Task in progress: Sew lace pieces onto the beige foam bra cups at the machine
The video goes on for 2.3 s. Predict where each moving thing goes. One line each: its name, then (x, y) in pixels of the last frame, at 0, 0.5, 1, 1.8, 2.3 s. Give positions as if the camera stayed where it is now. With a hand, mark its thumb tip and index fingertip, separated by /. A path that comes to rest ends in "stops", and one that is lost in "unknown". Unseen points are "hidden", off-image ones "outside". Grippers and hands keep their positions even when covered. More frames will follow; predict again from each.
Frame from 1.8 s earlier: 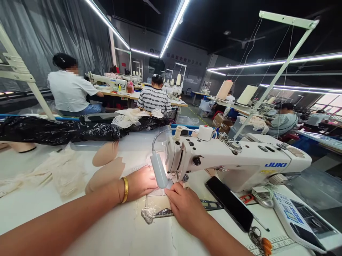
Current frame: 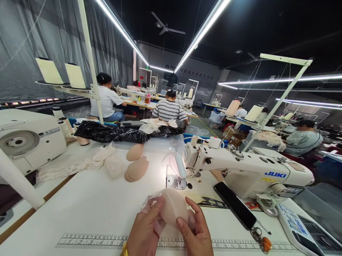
beige foam bra cup with white lace: (172, 206) (175, 206) (188, 218) (182, 201) (184, 198)
left hand: (166, 196)/(166, 194) (173, 193)/(173, 192) unknown
right hand: (181, 217)/(185, 199) (184, 214)/(188, 196) (188, 206)/(185, 207) (189, 190)/(183, 191) (190, 189)/(184, 190)

